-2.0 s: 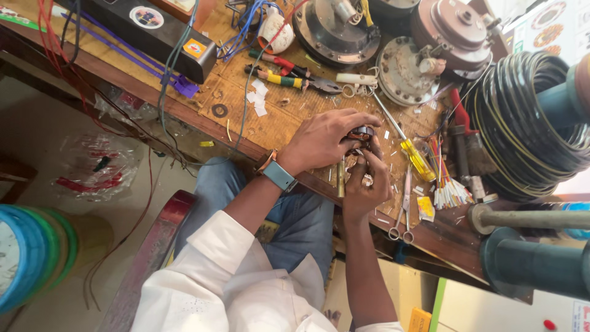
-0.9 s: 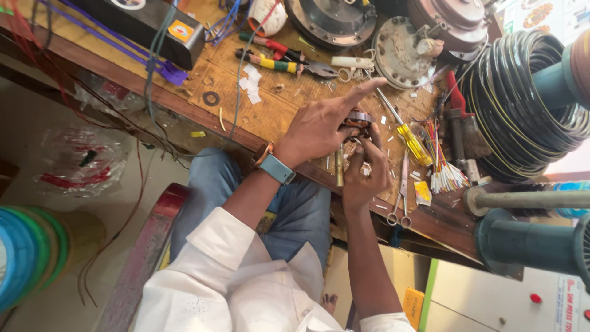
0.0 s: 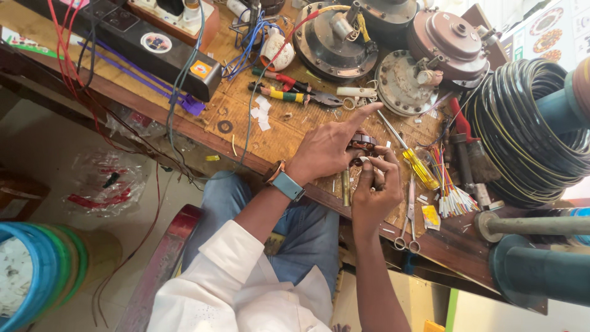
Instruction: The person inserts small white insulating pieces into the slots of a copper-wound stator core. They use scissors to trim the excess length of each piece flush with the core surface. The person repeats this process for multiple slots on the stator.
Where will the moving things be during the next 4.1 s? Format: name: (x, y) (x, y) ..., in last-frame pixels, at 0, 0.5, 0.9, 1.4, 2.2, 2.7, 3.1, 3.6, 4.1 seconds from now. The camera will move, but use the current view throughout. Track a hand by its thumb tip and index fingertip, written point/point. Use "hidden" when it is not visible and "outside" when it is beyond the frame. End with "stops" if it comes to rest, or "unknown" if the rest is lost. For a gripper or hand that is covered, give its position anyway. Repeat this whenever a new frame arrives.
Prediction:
small white insulating piece: (363, 160) (359, 160) (388, 140) (384, 145) (376, 146) (373, 156) (372, 149) (373, 148) hidden
left hand: (358, 149)/(377, 101) (365, 142)/(375, 127) (368, 135)/(374, 117) (370, 149)/(376, 129) (371, 154)/(374, 133) (368, 160)/(371, 142) (369, 157)/(374, 135) (371, 154)/(376, 136) (371, 153)/(375, 133)
right hand: (367, 162)/(370, 158) (366, 157)/(370, 154) (394, 137)/(396, 136) (388, 144)/(390, 141) (384, 149)/(385, 147) (383, 159)/(385, 157) (387, 154)/(382, 152) (384, 155)/(382, 151) (380, 150)/(378, 145)

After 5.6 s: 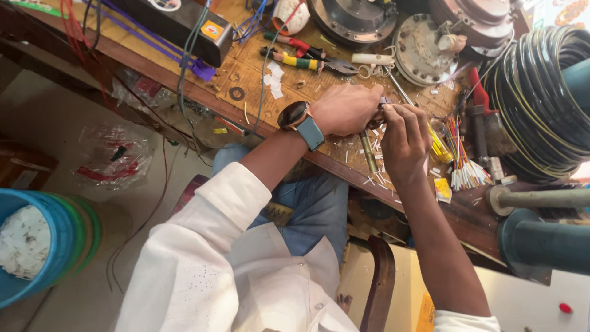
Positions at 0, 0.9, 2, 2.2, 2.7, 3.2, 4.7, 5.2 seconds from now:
copper-wound stator core with shaft: (373, 116) (362, 120) (367, 120) (363, 124) (359, 128) (361, 124) (366, 118) (367, 116)
small white insulating piece: hidden hidden (372, 122) (370, 131) (365, 134) (365, 129) (375, 121) (376, 120)
left hand: (370, 112)/(370, 101) (373, 114)/(374, 98) (373, 129)/(369, 99) (370, 138)/(362, 100) (363, 138)/(357, 112) (361, 137)/(357, 107) (371, 125)/(369, 99) (377, 134)/(374, 103)
right hand: (392, 115)/(388, 106) (392, 111)/(386, 104) (378, 125)/(383, 107) (373, 134)/(381, 116) (366, 134)/(375, 116) (372, 126)/(375, 103) (382, 123)/(380, 97) (376, 123)/(382, 99)

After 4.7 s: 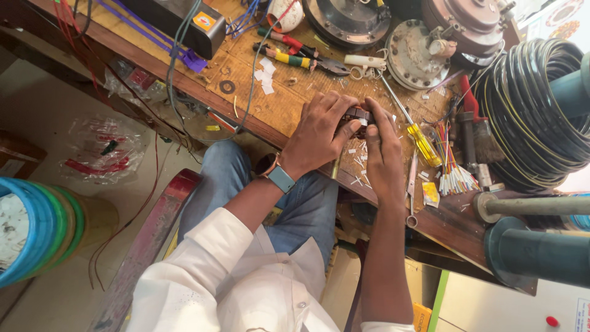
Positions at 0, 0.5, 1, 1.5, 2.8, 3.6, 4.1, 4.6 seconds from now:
copper-wound stator core with shaft: (355, 118) (356, 117) (358, 121) (357, 121) (362, 137) (366, 117) (362, 112) (355, 122)
small white insulating piece: (363, 122) (364, 121) (361, 127) (364, 126) (365, 144) (371, 121) (368, 118) (357, 127)
left hand: (359, 126)/(357, 99) (364, 135)/(363, 104) (360, 132)/(356, 103) (365, 131)/(356, 103) (365, 150)/(359, 120) (366, 142)/(363, 103) (366, 121)/(362, 96) (356, 131)/(346, 107)
right hand: (370, 123)/(369, 99) (364, 124)/(371, 101) (362, 130)/(366, 105) (365, 127)/(369, 106) (368, 147)/(373, 122) (369, 126)/(369, 104) (366, 123)/(374, 98) (354, 131)/(367, 103)

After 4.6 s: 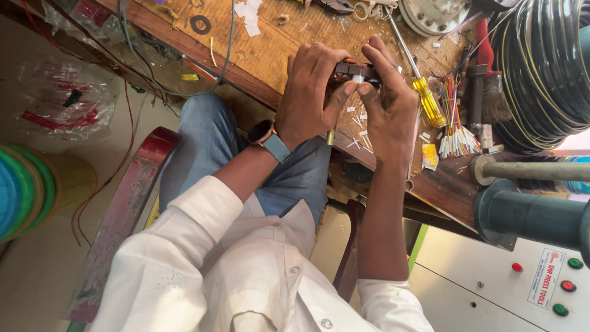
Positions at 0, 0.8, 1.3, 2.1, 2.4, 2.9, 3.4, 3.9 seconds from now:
copper-wound stator core with shaft: (356, 72) (365, 85) (357, 69) (376, 57) (370, 64) (366, 61) (364, 59) (361, 59)
small white insulating piece: (358, 79) (362, 94) hidden hidden hidden hidden hidden hidden
left hand: (356, 84)/(346, 53) (359, 94)/(349, 70) (345, 86)/(347, 48) (365, 51)/(385, 25) (361, 66)/(389, 35) (362, 67)/(393, 33) (346, 67)/(384, 52) (344, 65)/(372, 54)
right hand: (354, 83)/(370, 49) (359, 94)/(367, 69) (354, 76)/(372, 32) (377, 95)/(377, 66) (367, 102)/(388, 72) (359, 90)/(373, 75) (366, 93)/(374, 82) (370, 96)/(367, 75)

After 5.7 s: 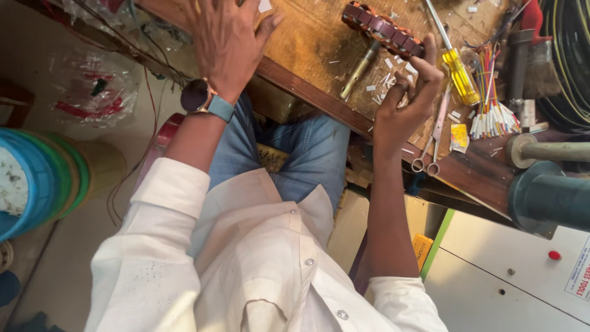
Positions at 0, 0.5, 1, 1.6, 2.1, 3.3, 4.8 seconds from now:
steel scissors: (436, 132) (436, 132) (440, 134) (440, 144) (438, 168) (385, 135) (362, 134)
small white insulating piece: hidden (297, 64) (317, 106) (354, 117) (394, 116) (366, 73) (374, 95)
right hand: (407, 80)/(411, 61) (411, 91)/(418, 64) (436, 152)/(454, 148) (424, 179)/(460, 156) (386, 197)/(392, 166) (366, 204)/(350, 162) (344, 204)/(328, 151)

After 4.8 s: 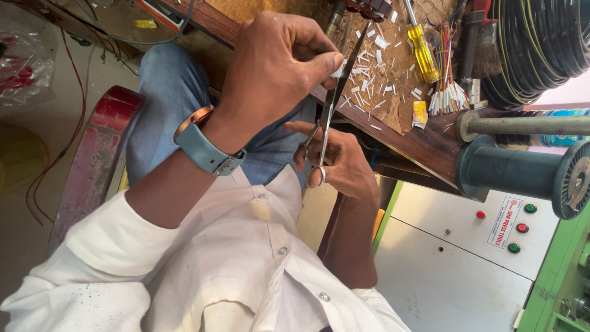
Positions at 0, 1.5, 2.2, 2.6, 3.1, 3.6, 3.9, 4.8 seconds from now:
steel scissors: (329, 111) (431, 65) stops
small white insulating piece: (338, 69) (354, 94) (385, 105) (382, 86) (382, 77) (383, 69) (383, 64) (393, 117)
left hand: (337, 55)/(334, 55) (347, 97)/(349, 88) (381, 105)/(380, 101) (375, 86)/(374, 83) (353, 86)/(360, 73) (368, 99)/(368, 81) (367, 82)/(378, 57) (389, 121)/(385, 106)
right hand: (310, 184)/(290, 129) (351, 100)/(360, 81) (381, 107)/(394, 107) (383, 89)/(394, 84) (372, 77)/(375, 72) (385, 81)/(393, 66) (377, 85)/(389, 70) (382, 118)/(400, 116)

